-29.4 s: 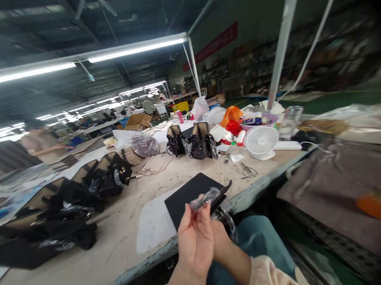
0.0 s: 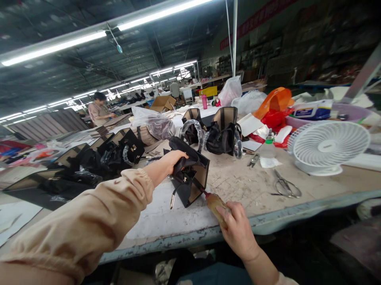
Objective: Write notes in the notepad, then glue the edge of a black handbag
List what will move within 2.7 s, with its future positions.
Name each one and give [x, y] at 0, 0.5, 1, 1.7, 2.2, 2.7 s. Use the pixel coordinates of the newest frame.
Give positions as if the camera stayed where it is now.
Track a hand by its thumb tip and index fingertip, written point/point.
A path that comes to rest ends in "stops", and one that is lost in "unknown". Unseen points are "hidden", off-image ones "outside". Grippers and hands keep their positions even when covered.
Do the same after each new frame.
amber glue bottle with red nozzle: [217, 207] [218, 207] [217, 209] [220, 209] [221, 206] [227, 201]
right hand: [226, 217]/[216, 209] [228, 216]/[219, 209] [226, 218]/[216, 212] [229, 219]/[219, 213] [230, 217]/[220, 212] [238, 213]/[227, 208]

